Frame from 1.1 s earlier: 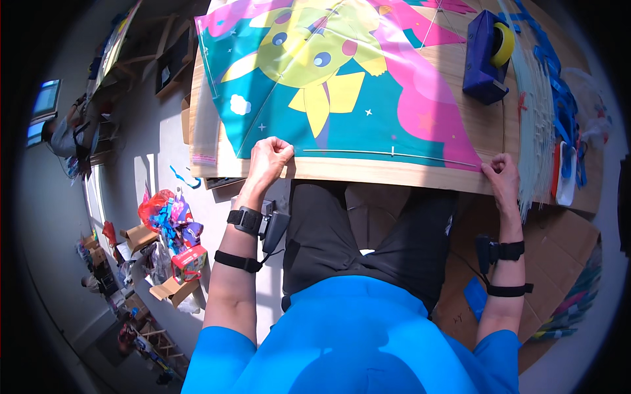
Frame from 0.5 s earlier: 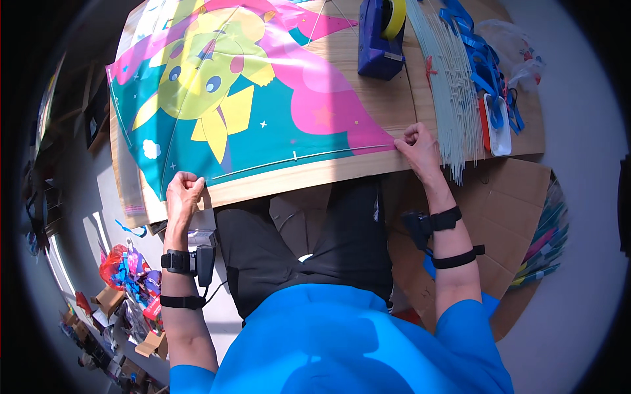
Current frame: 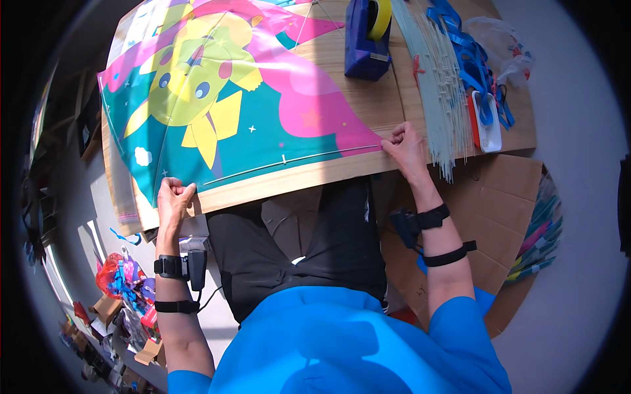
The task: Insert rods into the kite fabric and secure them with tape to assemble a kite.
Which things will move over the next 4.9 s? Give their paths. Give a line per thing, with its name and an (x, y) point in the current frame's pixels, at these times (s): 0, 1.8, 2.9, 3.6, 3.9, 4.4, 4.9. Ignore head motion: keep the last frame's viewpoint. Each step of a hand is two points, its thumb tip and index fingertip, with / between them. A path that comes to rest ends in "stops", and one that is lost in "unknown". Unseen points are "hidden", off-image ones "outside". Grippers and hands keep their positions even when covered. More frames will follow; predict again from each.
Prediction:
left hand: (192, 185)/(181, 184) (235, 202)/(203, 177) (209, 206)/(180, 185) (273, 197)/(272, 173) stops
right hand: (382, 142)/(395, 134) (292, 181)/(308, 140) (371, 170)/(397, 139) (381, 48)/(385, 55) (380, 49)/(381, 53) (383, 61)/(385, 66) (384, 81)/(382, 83)

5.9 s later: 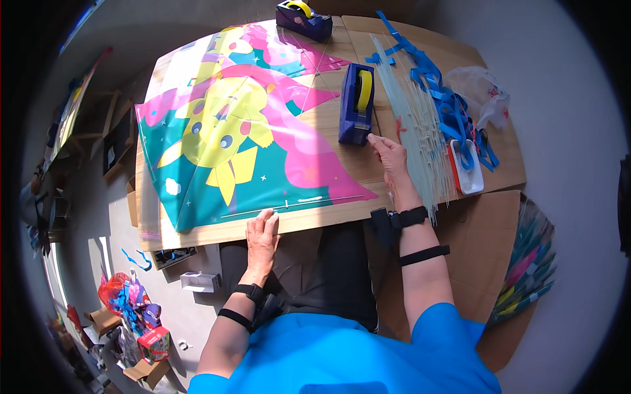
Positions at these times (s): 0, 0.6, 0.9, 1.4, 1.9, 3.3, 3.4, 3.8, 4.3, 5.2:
small clear tape piece: (369, 137) (358, 149) (306, 196) (294, 197) (291, 198) (292, 201) stops
left hand: (277, 238)/(276, 215) (283, 238)/(278, 212) (300, 238)/(293, 214) (298, 235)/(294, 213) (297, 237)/(294, 214) (295, 236)/(291, 212) (295, 236)/(291, 212) (296, 236)/(292, 211) (296, 236)/(292, 212) (302, 235)/(296, 209)
right hand: (372, 137)/(370, 139) (361, 152)/(356, 155) (317, 196)/(310, 198) (305, 197)/(300, 199) (305, 198)/(298, 201) (309, 206)/(300, 205) (309, 206)/(300, 204) (310, 206)/(300, 203) (310, 206)/(301, 204) (310, 201)/(302, 199)

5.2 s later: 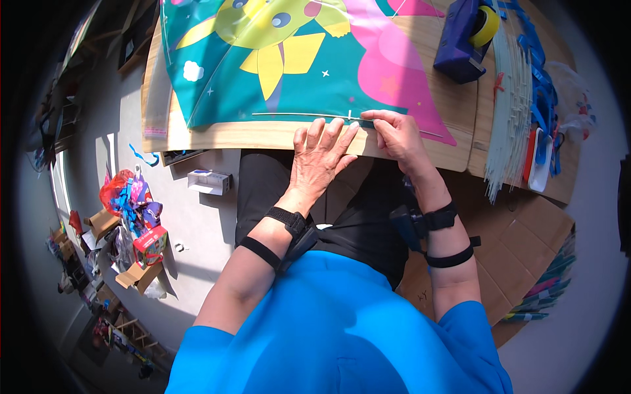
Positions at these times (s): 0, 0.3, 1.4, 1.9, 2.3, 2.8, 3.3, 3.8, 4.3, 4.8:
small clear tape piece: hidden hidden hidden hidden hidden hidden (465, 72) (438, 96) (355, 104) (348, 103)
left hand: (351, 158)/(355, 126) (351, 157)/(355, 125) (340, 162)/(345, 133) (341, 163)/(348, 131) (336, 165)/(343, 131) (337, 165)/(347, 131) (335, 165)/(348, 131) (329, 163)/(342, 135) (336, 158)/(336, 127) (331, 160)/(336, 125)
right hand: (376, 121)/(364, 115) (382, 101)/(390, 93) (467, 49)/(470, 61) (472, 75)/(463, 80) (465, 48)/(464, 55) (462, 73)/(462, 79) (468, 76)/(466, 75) (443, 102)/(436, 97) (359, 108)/(358, 109) (351, 108)/(352, 109)

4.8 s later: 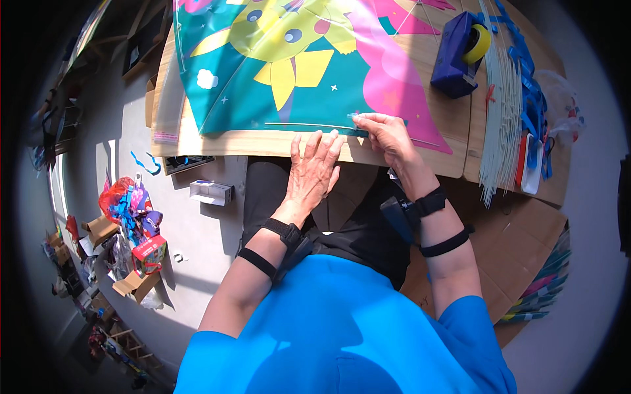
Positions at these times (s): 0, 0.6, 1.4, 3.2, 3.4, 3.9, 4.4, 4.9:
Pikachu kite fabric: (291, 47) (291, 47) (291, 47) (302, 61) (280, 82) outside (362, 36) (303, 77)
thin white kite rod: (352, 128) (352, 128) (352, 128) hidden hidden hidden outside hidden
left hand: (336, 169)/(342, 136) (335, 168)/(344, 133) (335, 167)/(345, 133) (325, 162)/(338, 150) (380, 172)/(430, 165) (131, 133)/(120, 90) (192, 49)/(173, 51) (184, 96)/(194, 91)
right hand: (356, 120)/(357, 122) (352, 120)/(354, 121) (359, 111)/(364, 106) (419, 190)/(424, 185) (454, 204)/(462, 202) unknown

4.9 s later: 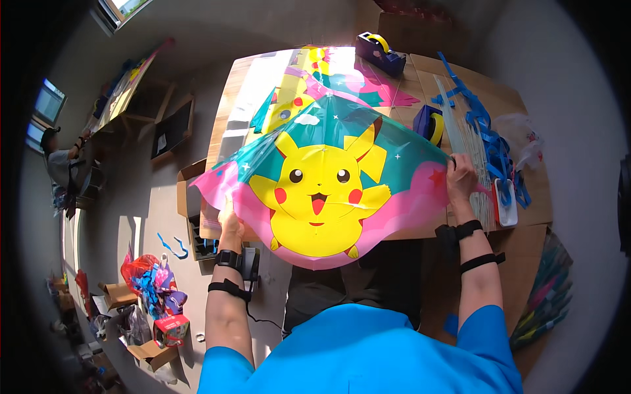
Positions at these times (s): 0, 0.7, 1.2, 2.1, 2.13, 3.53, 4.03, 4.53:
Pikachu kite fabric: (319, 182) (337, 161) stops
blue tape dispenser with yellow roll: (429, 125) (429, 125) (421, 121) (432, 108) stops
blue ribbon tail strip: hidden hidden hidden hidden hidden (472, 322) (478, 310) (429, 304)
left hand: (229, 193)/(235, 190) (329, 245)/(328, 219) unknown
right hand: (451, 159)/(452, 158) (423, 175)/(426, 167) (408, 185)/(414, 172) (421, 195)/(426, 191) (420, 208)/(425, 205) (480, 317)/(480, 317) (481, 312)/(485, 312) (431, 295)/(438, 284)

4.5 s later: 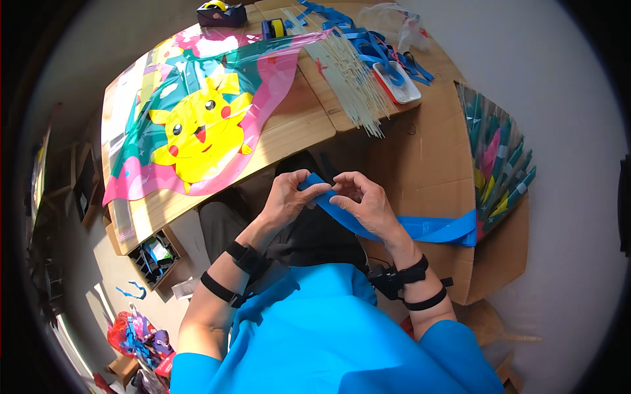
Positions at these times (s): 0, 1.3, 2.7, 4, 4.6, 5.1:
blue ribbon tail strip: (340, 210) (248, 217) (237, 222) (234, 216) (235, 211) (230, 200)
left hand: (326, 185)/(319, 191) (243, 210)/(241, 216) (217, 217)/(228, 215) (220, 215)/(228, 216) (219, 209)/(226, 207) (226, 206)/(227, 203)
right hand: (334, 198)/(339, 183) (244, 195)/(256, 205) (236, 203)/(237, 208) (232, 207)/(232, 211) (233, 198)/(233, 204) (228, 193)/(232, 196)

